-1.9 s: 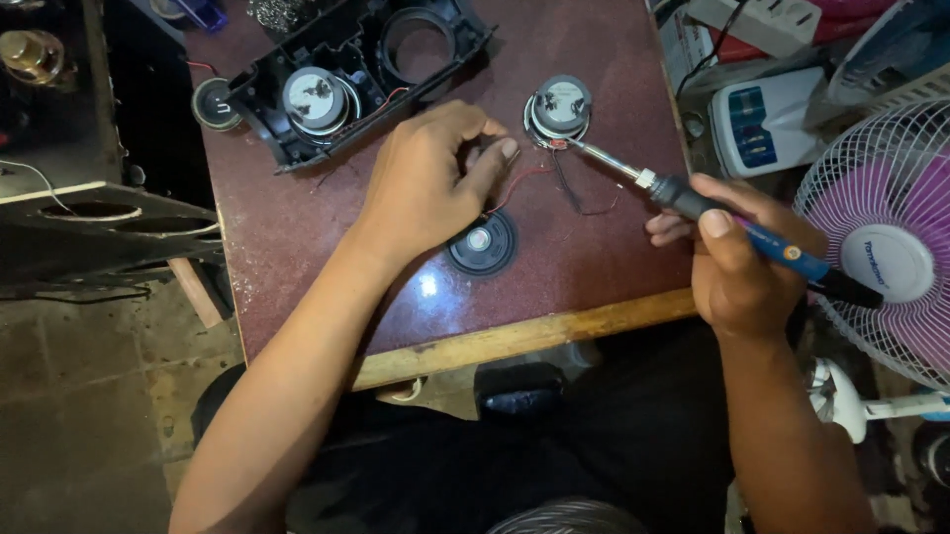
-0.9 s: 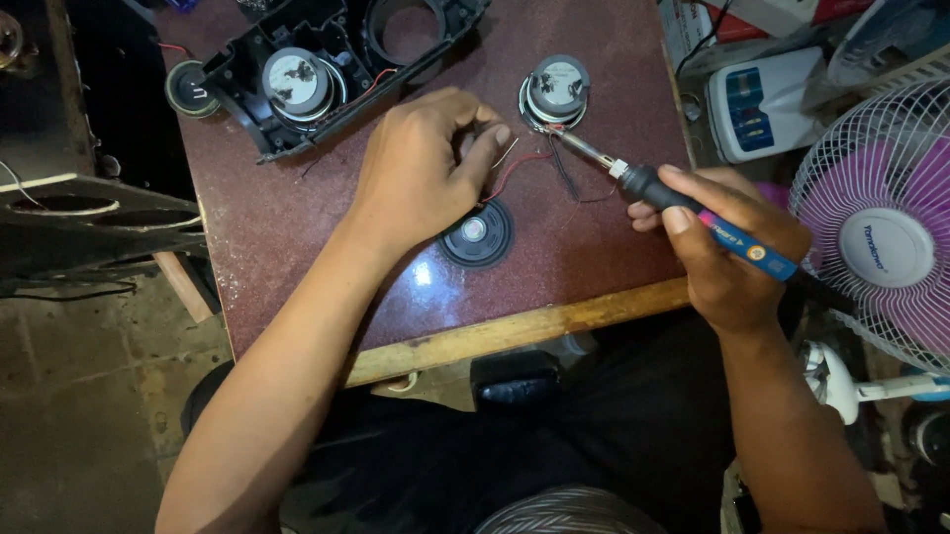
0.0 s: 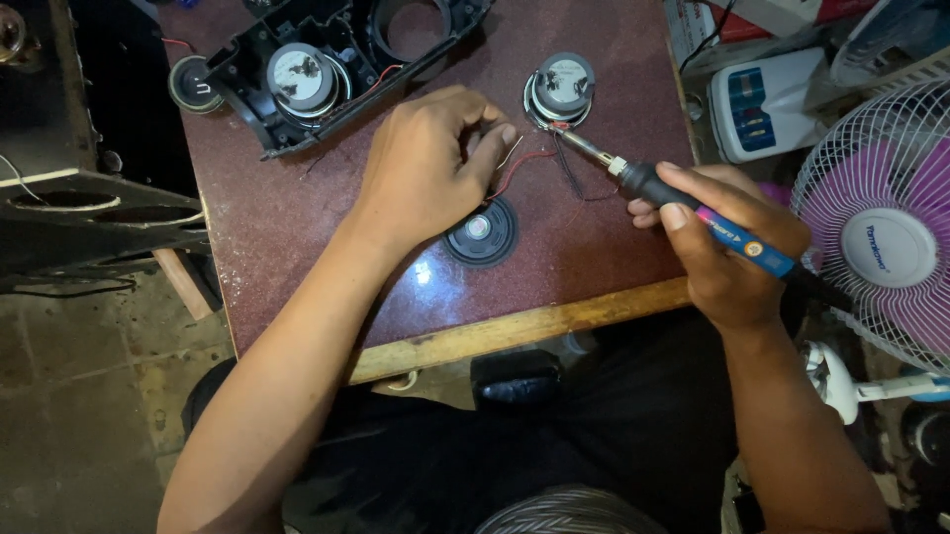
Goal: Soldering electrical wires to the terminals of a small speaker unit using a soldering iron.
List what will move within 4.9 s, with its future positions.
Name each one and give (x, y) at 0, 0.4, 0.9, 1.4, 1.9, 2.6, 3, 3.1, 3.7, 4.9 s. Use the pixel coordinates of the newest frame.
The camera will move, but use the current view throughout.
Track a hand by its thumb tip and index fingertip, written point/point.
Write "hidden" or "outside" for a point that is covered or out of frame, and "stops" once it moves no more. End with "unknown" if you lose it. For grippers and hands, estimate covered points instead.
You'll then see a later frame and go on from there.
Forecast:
blue and black soldering iron: (687, 209) (723, 181) (697, 203) (689, 204) stops
right hand: (667, 199)/(658, 166) (711, 177)/(688, 146) (676, 195)/(666, 162) (667, 195)/(657, 162) (664, 192)/(654, 162) (661, 194)/(652, 162) (668, 193)/(657, 161) stops

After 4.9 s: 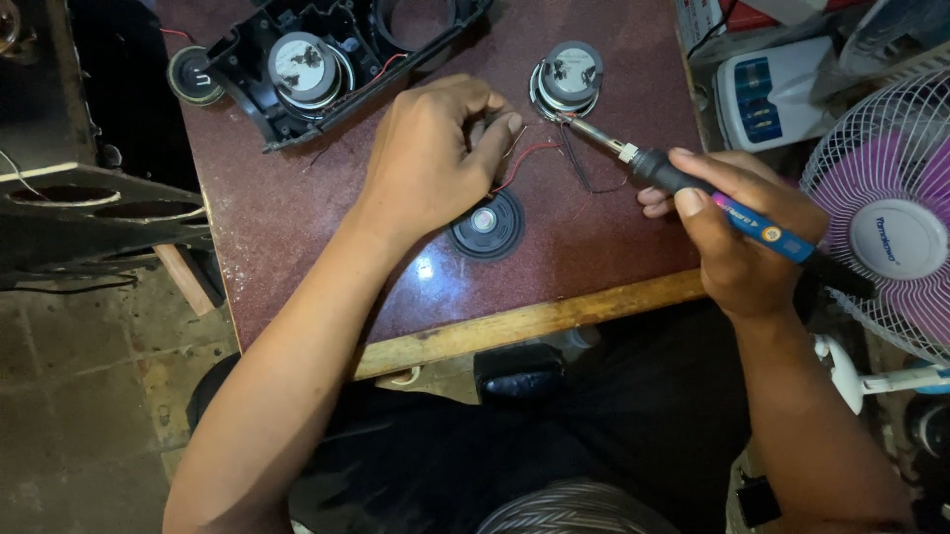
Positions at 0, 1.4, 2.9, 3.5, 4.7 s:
blue and black soldering iron: (702, 193) (699, 194) (703, 194) (741, 177) (735, 145)
right hand: (682, 182)/(672, 150) (677, 182)/(668, 152) (682, 182)/(670, 152) (726, 163)/(700, 143) (699, 127)/(684, 123)

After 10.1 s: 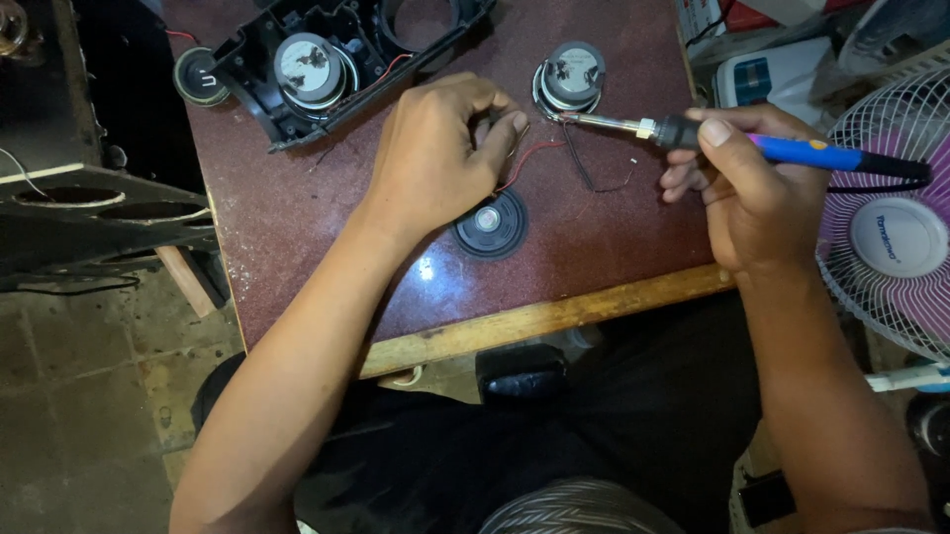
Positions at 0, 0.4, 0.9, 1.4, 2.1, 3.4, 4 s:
blue and black soldering iron: (739, 144) (743, 145) (739, 146) (735, 146) (736, 147) (739, 194) (697, 217)
right hand: (703, 125)/(690, 122) (712, 127)/(696, 121) (706, 128)/(692, 120) (699, 130)/(686, 122) (700, 130)/(690, 121) (714, 184)/(705, 161) (665, 213)/(672, 178)

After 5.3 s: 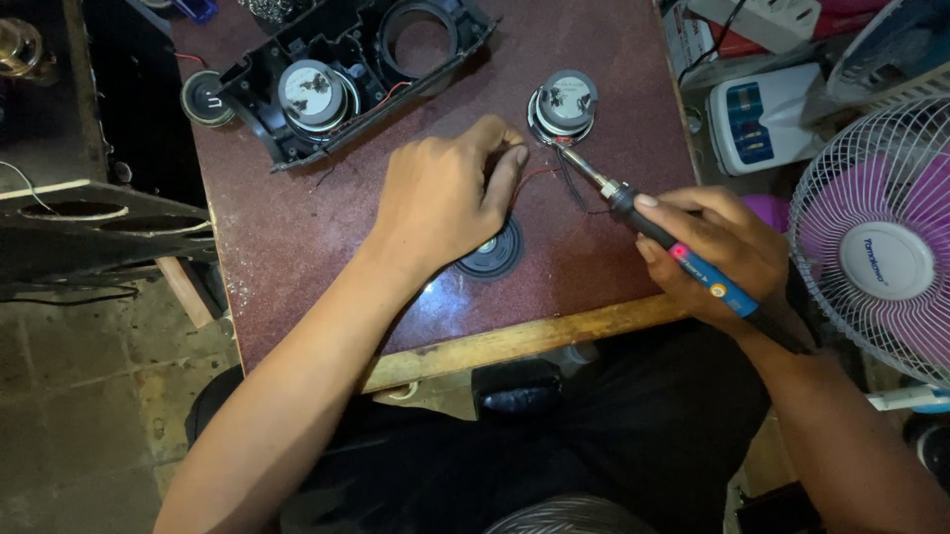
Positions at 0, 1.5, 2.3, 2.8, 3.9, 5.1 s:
blue and black soldering iron: (669, 242) (668, 243) (671, 244) (673, 245) (771, 174) (766, 174)
left hand: (514, 156)/(510, 151) (515, 155)/(514, 152) (516, 155)/(514, 150) (513, 153)/(515, 147) (530, 175)/(549, 144) (531, 180)/(557, 141)
right hand: (643, 243)/(647, 201) (641, 242)/(646, 202) (642, 243)/(647, 204) (645, 242)/(648, 204) (774, 173)/(753, 135) (769, 171)/(748, 135)

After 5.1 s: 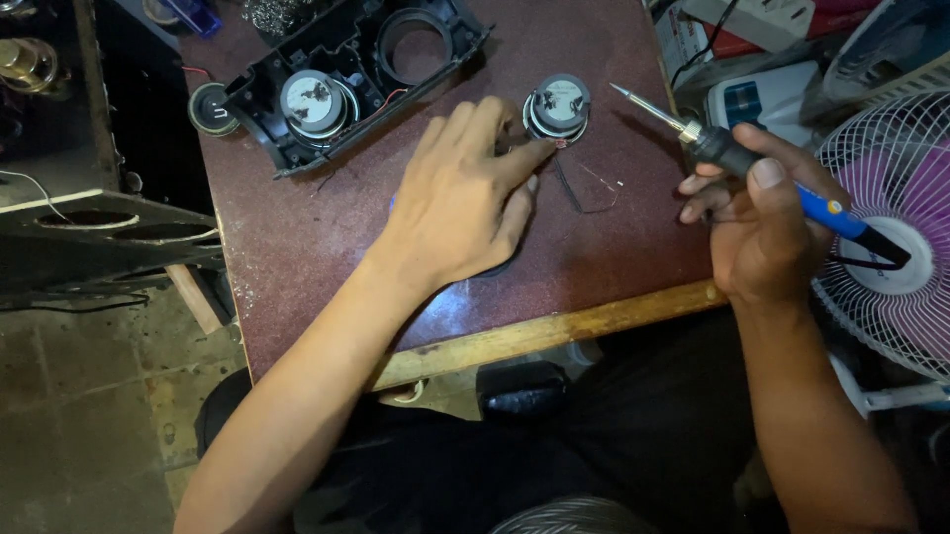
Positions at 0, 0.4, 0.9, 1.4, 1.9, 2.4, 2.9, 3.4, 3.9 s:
blue and black soldering iron: (757, 171) (756, 170) (755, 170) (756, 173) (754, 173) (755, 173) (748, 180) (702, 212) (689, 222)
short piece of solder wire: hidden hidden hidden (506, 157) (506, 151) (530, 154) (536, 148) stops
left hand: (525, 181)/(550, 143) (526, 181)/(550, 142) (523, 177)/(531, 163) (514, 173)/(497, 171) (489, 168)/(510, 147) (519, 163)/(509, 176) (521, 157)/(512, 161) stops
right hand: (760, 168)/(739, 133) (760, 165)/(739, 132) (761, 165)/(737, 132) (759, 168)/(737, 132) (759, 167)/(738, 133) (757, 169)/(736, 135) (743, 175)/(728, 141) (678, 201)/(665, 169) (662, 213)/(657, 176)

